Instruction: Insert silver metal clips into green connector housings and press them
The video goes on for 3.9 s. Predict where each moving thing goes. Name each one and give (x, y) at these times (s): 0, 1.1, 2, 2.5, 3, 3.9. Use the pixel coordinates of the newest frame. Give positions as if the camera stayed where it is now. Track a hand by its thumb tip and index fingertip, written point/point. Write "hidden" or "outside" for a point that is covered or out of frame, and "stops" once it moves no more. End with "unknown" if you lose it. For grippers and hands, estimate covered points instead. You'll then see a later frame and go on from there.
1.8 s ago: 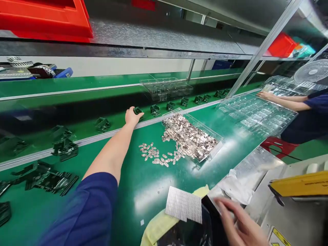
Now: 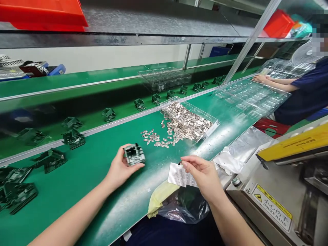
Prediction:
green connector housing: (134, 155) (182, 186) (193, 165) (192, 166) (202, 175) hidden
left hand: (143, 163)/(134, 147) (180, 186)/(178, 176) (188, 167)/(189, 157) (188, 168)/(189, 157) (196, 177)/(195, 164) outside
right hand: (182, 162)/(181, 160) (184, 187)/(192, 182) (191, 189)/(183, 192) (183, 188)/(181, 194) (210, 187)/(206, 185) unknown

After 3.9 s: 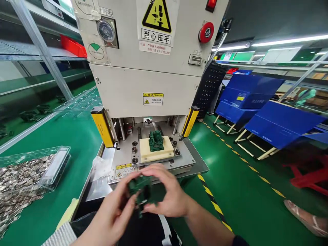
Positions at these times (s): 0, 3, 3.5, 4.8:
green connector housing: (156, 141) outside outside outside
left hand: (138, 197)/(138, 173) outside unknown
right hand: (145, 214)/(145, 175) (71, 201)/(72, 198) outside unknown

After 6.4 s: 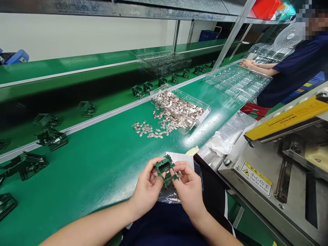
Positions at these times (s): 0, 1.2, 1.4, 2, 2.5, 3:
green connector housing: (167, 170) (185, 150) (185, 150) (184, 155) (191, 168) (225, 187)
left hand: (167, 173)/(164, 161) (181, 154)/(183, 144) (181, 153)/(183, 143) (182, 158)/(180, 148) (186, 172)/(188, 161) (217, 185)/(219, 171)
right hand: (170, 172)/(172, 173) (182, 172)/(180, 175) (181, 173)/(179, 175) (196, 179)/(193, 178) (190, 168)/(192, 172) (224, 204)/(236, 172)

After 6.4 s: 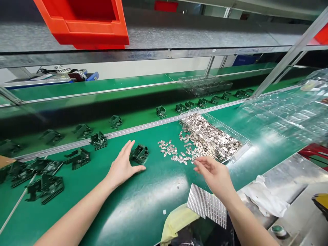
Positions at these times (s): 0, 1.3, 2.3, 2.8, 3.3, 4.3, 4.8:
green connector housing: (139, 154) (191, 208) (206, 186) (204, 195) (207, 196) (215, 222) (225, 236)
left hand: (144, 164)/(135, 140) (189, 207)/(190, 194) (209, 194)/(206, 181) (200, 199)/(202, 186) (202, 198)/(205, 185) (209, 222)/(208, 204) (217, 233)/(217, 215)
right hand: (196, 161)/(194, 162) (195, 212)/(194, 214) (225, 237)/(220, 234) (204, 226)/(196, 235) (200, 224)/(196, 228) (214, 223)/(213, 222) (227, 237)/(234, 218)

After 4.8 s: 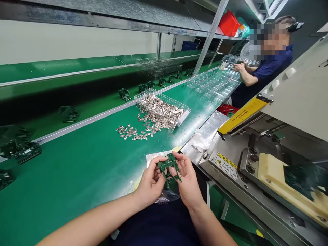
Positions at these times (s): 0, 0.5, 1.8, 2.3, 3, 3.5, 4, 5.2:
green connector housing: (305, 179) (305, 179) (208, 178) (202, 156) (120, 97) stops
green connector housing: (170, 169) outside (302, 181) stops
green connector housing: hidden hidden hidden (71, 105) (76, 121) (79, 133) (67, 157) (130, 157)
left hand: (167, 171)/(167, 160) (298, 202)/(297, 160) (209, 192)/(215, 171) (192, 159)/(200, 145) (99, 103)/(87, 94) (93, 137)/(86, 128) (86, 174)/(73, 148) (144, 171)/(135, 153)
right hand: (172, 169)/(177, 157) outside unknown

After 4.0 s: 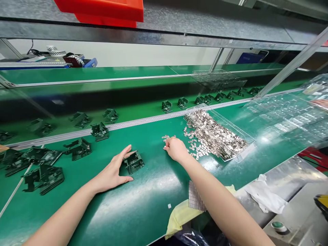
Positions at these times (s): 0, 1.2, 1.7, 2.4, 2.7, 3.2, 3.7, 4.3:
green connector housing: (133, 162) (221, 218) (222, 227) (231, 203) (237, 209) (241, 202) (242, 202) (241, 209)
left hand: (133, 176)/(130, 147) (199, 215)/(190, 184) (192, 208)/(190, 194) (207, 192)/(206, 179) (208, 193)/(209, 180) (210, 192)/(214, 182) (210, 189)/(215, 179) (216, 197)/(209, 181)
right hand: (166, 148)/(166, 149) (203, 205)/(202, 209) (200, 209)/(199, 211) (228, 224)/(224, 222) (217, 217)/(207, 224) (208, 220)/(200, 228) (206, 215)/(198, 222) (232, 237)/(222, 228)

